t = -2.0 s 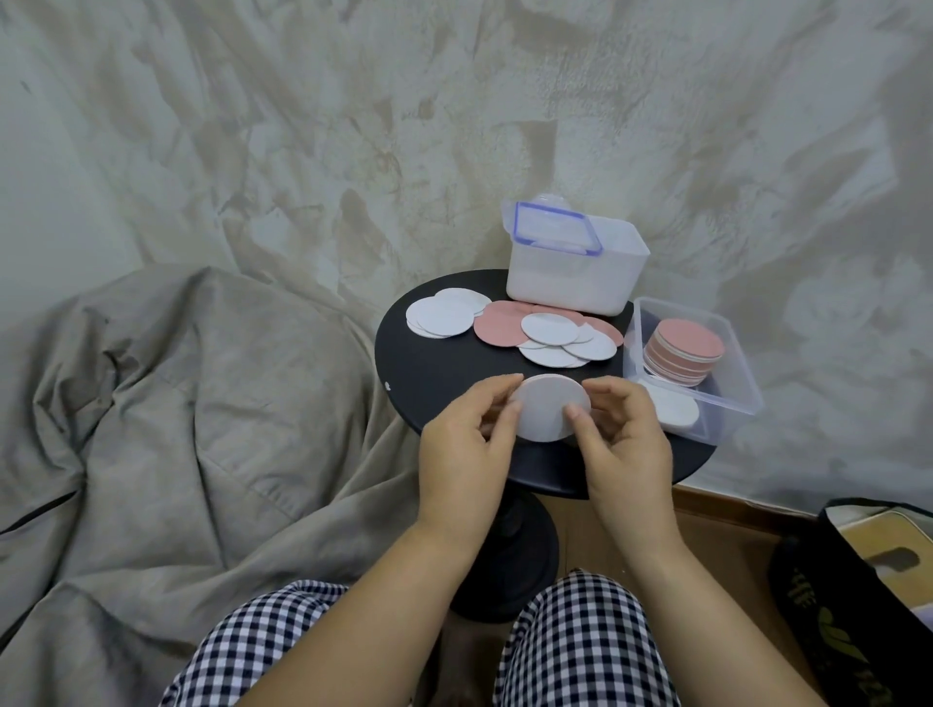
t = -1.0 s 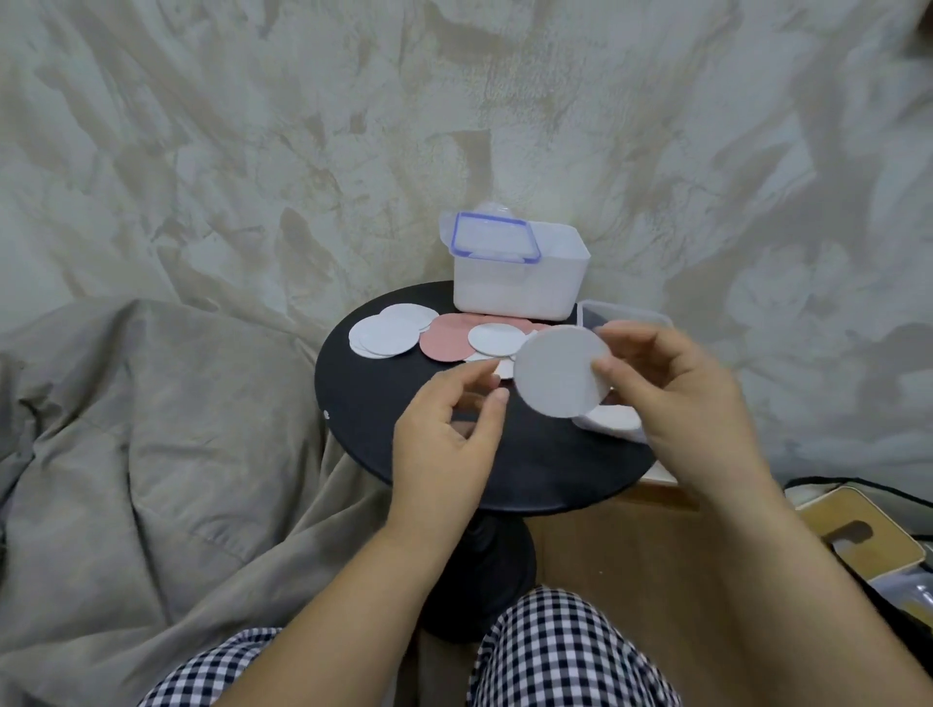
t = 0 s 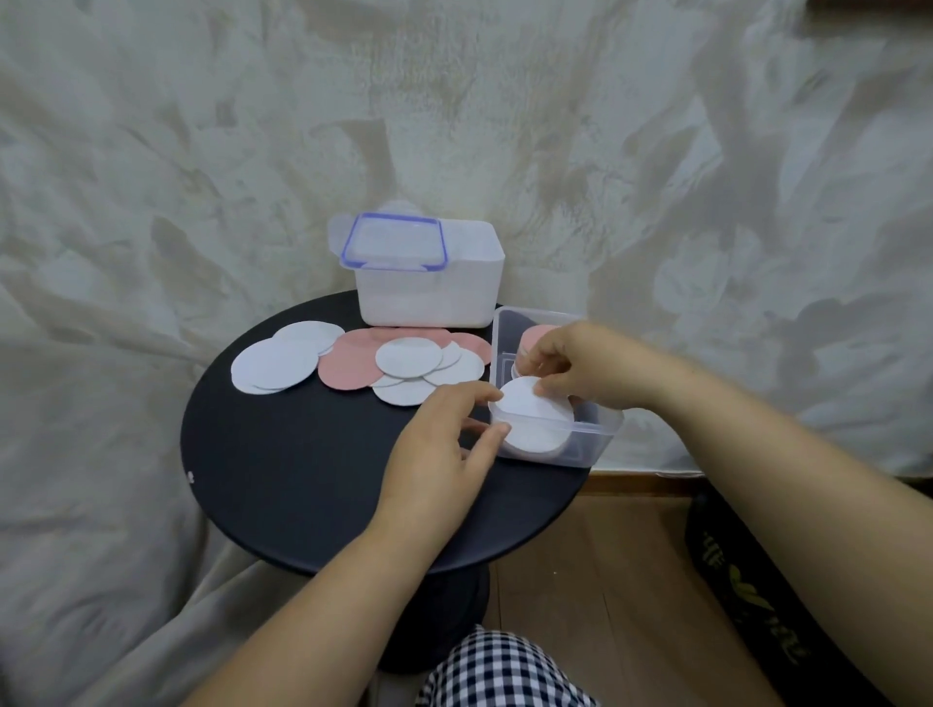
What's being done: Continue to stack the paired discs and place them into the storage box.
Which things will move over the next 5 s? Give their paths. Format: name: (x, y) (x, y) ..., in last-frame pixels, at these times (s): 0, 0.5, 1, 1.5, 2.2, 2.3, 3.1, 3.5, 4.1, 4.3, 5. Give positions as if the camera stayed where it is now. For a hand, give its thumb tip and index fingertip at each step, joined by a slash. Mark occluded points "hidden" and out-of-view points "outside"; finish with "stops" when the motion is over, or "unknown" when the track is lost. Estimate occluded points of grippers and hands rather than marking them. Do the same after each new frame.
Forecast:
white disc: (278, 363) (278, 363) (278, 363) (271, 361) (307, 448) (302, 476) (280, 510) (174, 512) (180, 525) (203, 528) (280, 562)
white disc: (408, 356) (408, 356) (408, 356) (404, 355) (387, 474) (391, 496) (317, 480) (192, 488) (193, 498) (218, 501) (299, 531)
white disc: hidden hidden hidden hidden (240, 371) (240, 371) (240, 371) (245, 366) (314, 496) (317, 533) (296, 549)
left hand: (504, 424)/(506, 393) (500, 423)/(505, 390) (463, 405)/(470, 370) (311, 400)/(291, 358) (326, 516)/(327, 481) (320, 538)/(319, 490) (265, 499)/(253, 486) (146, 509)/(124, 506) (154, 522)/(127, 527) (174, 526)/(149, 533) (268, 564)/(269, 529)
right hand: (533, 384)/(520, 375) (531, 400)/(518, 387) (511, 371)/(504, 366) (349, 394)/(372, 349) (351, 564)/(368, 463) (367, 595)/(373, 489) (314, 459)/(337, 454) (237, 410)/(257, 358) (320, 592)/(330, 458) (330, 595)/(326, 522) (339, 521)/(345, 506)

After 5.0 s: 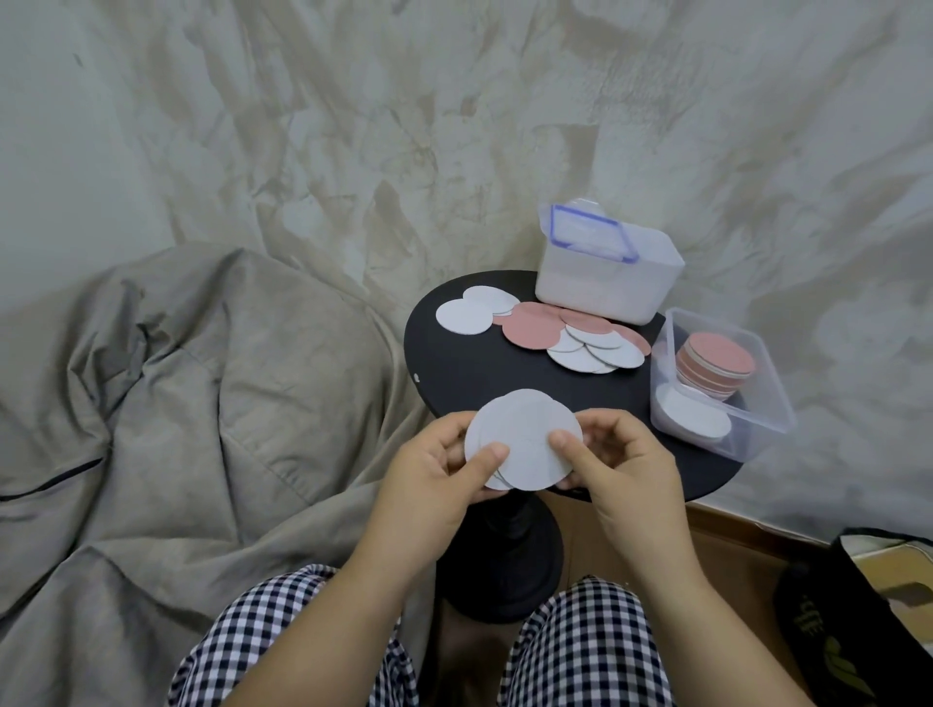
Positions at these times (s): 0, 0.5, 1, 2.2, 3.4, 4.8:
white disc: (531, 439) (554, 423) (555, 424) (768, 364) (697, 406) (699, 410)
left hand: (503, 446)/(509, 420) (528, 407)/(544, 352) (521, 413)/(527, 368) (679, 420)/(678, 368) (681, 402)/(684, 373) (492, 339)/(485, 312)
right hand: (553, 433)/(561, 422) (570, 426)/(582, 367) (575, 429)/(577, 383) (798, 361)/(785, 332) (710, 385)/(689, 375) (543, 348)/(566, 315)

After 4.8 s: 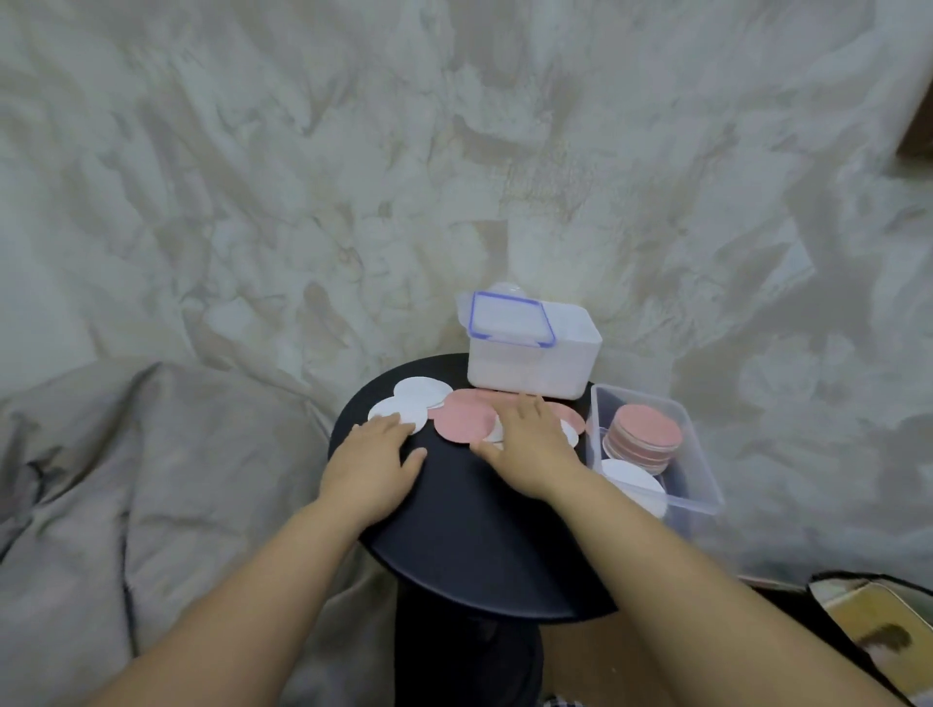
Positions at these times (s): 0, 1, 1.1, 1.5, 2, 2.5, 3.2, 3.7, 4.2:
white disc: (397, 414) (405, 543) (407, 543) (448, 551) (396, 497) (393, 503) (481, 533) hidden hidden
pink disc: (465, 420) (488, 545) (495, 572) (502, 547) (415, 469) (412, 472) (508, 533) hidden hidden
pink disc: hidden (504, 446) (504, 446) (504, 446) (509, 429) (483, 531) (522, 534) (520, 524) (514, 530)
left hand: (421, 439)/(414, 410) (411, 583)/(419, 555) (402, 567)/(414, 548) (427, 533)/(440, 526) (391, 474)/(386, 476) (390, 477)/(383, 476) (487, 539)/(493, 518) (491, 532)/(496, 481) (482, 524)/(488, 485)
right hand: (475, 442)/(497, 402) (482, 618)/(475, 520) (491, 637)/(477, 556) (507, 521)/(525, 523) (484, 451)/(503, 426) (480, 615)/(472, 528) (535, 507)/(533, 486) (533, 514)/(529, 462) (536, 525)/(537, 500)

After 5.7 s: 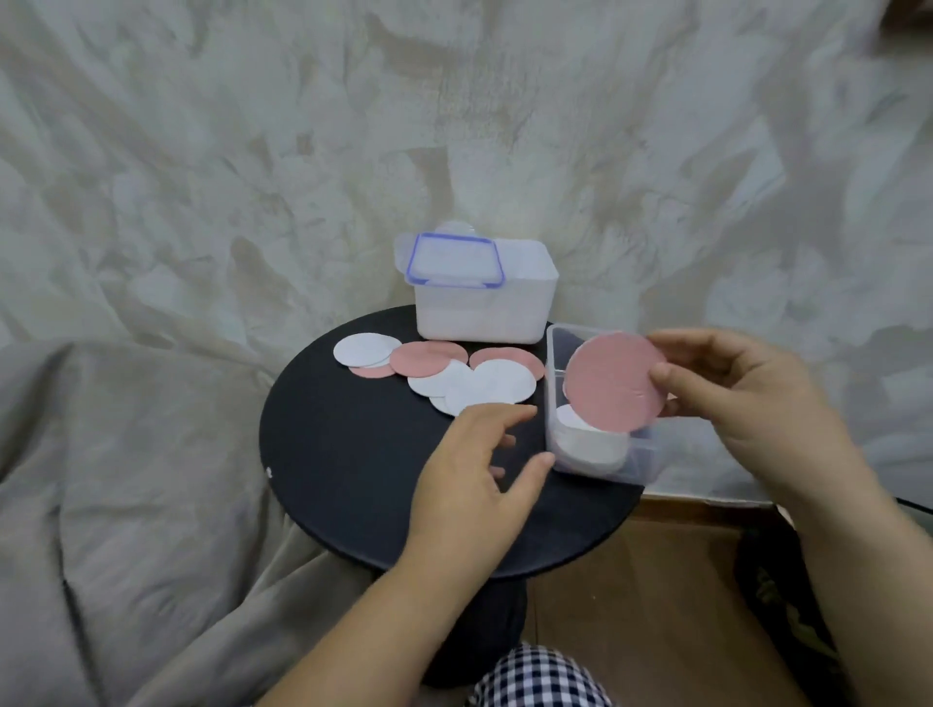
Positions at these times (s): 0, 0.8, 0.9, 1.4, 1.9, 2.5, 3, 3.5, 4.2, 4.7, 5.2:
pink disc: (615, 382) (593, 422) (593, 424) stops
white disc: (364, 348) (364, 348) (364, 348) (364, 348) (364, 348) (357, 351) (374, 442) (385, 505) (397, 514) (340, 455) (335, 450)
white disc: hidden hidden hidden hidden hidden (477, 401) (466, 469) (469, 498) (415, 505) (348, 441) (338, 433)
pink disc: (421, 359) (421, 359) (421, 359) (421, 359) (421, 359) (421, 359) (421, 359) (421, 359) (421, 359) (447, 417) (452, 395)
left hand: (549, 455)/(541, 409) (575, 446)/(573, 406) (575, 445)/(573, 407) (573, 447)/(573, 406) (516, 414)/(521, 383) (380, 378)/(369, 346) (372, 481)/(384, 461) (395, 579)/(396, 514) (386, 505)/(395, 491) (320, 446)/(320, 444) (312, 441)/(312, 441)
right hand: (647, 364)/(645, 335) (603, 393)/(581, 390) (597, 392)/(577, 388) (592, 427)/(578, 403) (571, 380)/(559, 368) (430, 414)/(457, 369) (436, 508)/(440, 434) (470, 593)/(470, 494) (443, 478)/(445, 476) (427, 439)/(434, 405) (458, 378)/(454, 392)

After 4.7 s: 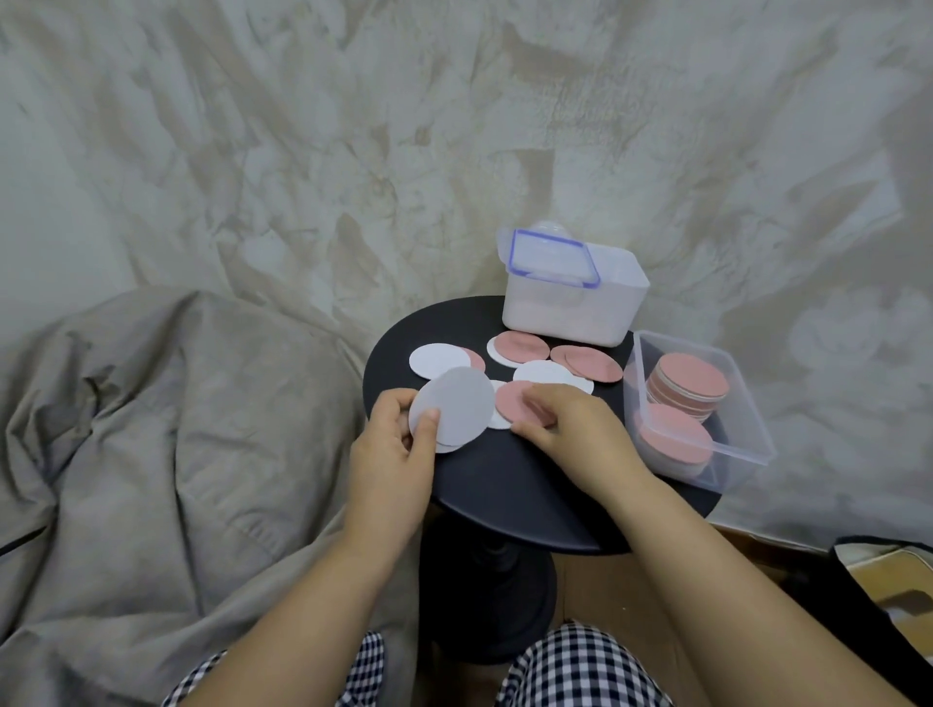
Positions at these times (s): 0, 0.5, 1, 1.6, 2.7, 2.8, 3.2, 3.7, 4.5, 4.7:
white disc: (445, 417) (436, 412) (506, 447) hidden hidden hidden hidden hidden hidden hidden
white disc: (456, 405) (445, 398) (508, 432) hidden hidden hidden hidden hidden hidden hidden
pink disc: (523, 404) (535, 383) (535, 424) (547, 462) (544, 467) (545, 467) (544, 472) (733, 395) (673, 427) (670, 429)
left hand: (433, 405)/(431, 405) (422, 401)/(423, 401) (494, 431)/(501, 417) (529, 468)/(529, 409) (505, 466)/(517, 439) (505, 467)/(517, 440) (508, 466)/(521, 439) (633, 448)/(639, 409) (666, 440)/(664, 400) (666, 440)/(662, 399)
right hand: (514, 418)/(521, 389) (558, 365)/(549, 378) (552, 401)/(538, 397) (558, 467)/(567, 413) (576, 475)/(573, 435) (575, 474)/(573, 437) (577, 477)/(575, 439) (769, 397)/(767, 360) (701, 406)/(666, 392) (693, 405)/(662, 392)

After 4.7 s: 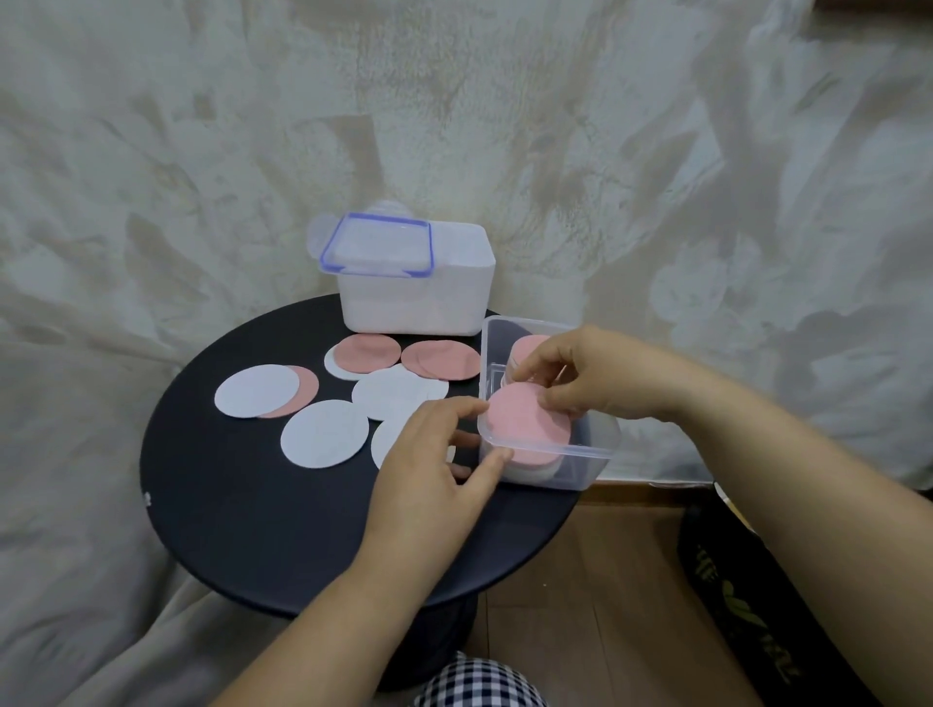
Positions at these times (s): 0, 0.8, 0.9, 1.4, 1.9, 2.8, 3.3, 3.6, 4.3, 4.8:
white disc: (324, 433) (324, 433) (324, 433) (328, 434) (306, 497) (317, 527) (114, 511) (113, 513) (280, 504) hidden
white disc: (405, 443) (405, 443) (405, 443) (405, 443) (401, 507) (362, 520) (141, 489) (142, 493) (303, 484) hidden
white disc: (257, 391) (257, 391) (257, 391) (257, 391) (257, 391) (257, 391) (251, 390) (259, 390) (334, 495) (374, 492)
left hand: (508, 447)/(496, 401) (504, 445)/(495, 400) (505, 445)/(496, 401) (344, 468)/(340, 422) (285, 555)/(305, 517) (299, 537)/(309, 517) (92, 507)/(83, 496) (84, 519)/(75, 512) (268, 509)/(265, 489) (335, 510)/(325, 426)
right hand: (542, 395)/(510, 385) (527, 421)/(513, 399) (527, 420)/(514, 402) (358, 474)/(338, 439) (386, 591)/(389, 501) (371, 499)/(383, 503) (220, 430)/(255, 373) (247, 402)/(275, 407) (358, 444)/(344, 458) (392, 478)/(380, 435)

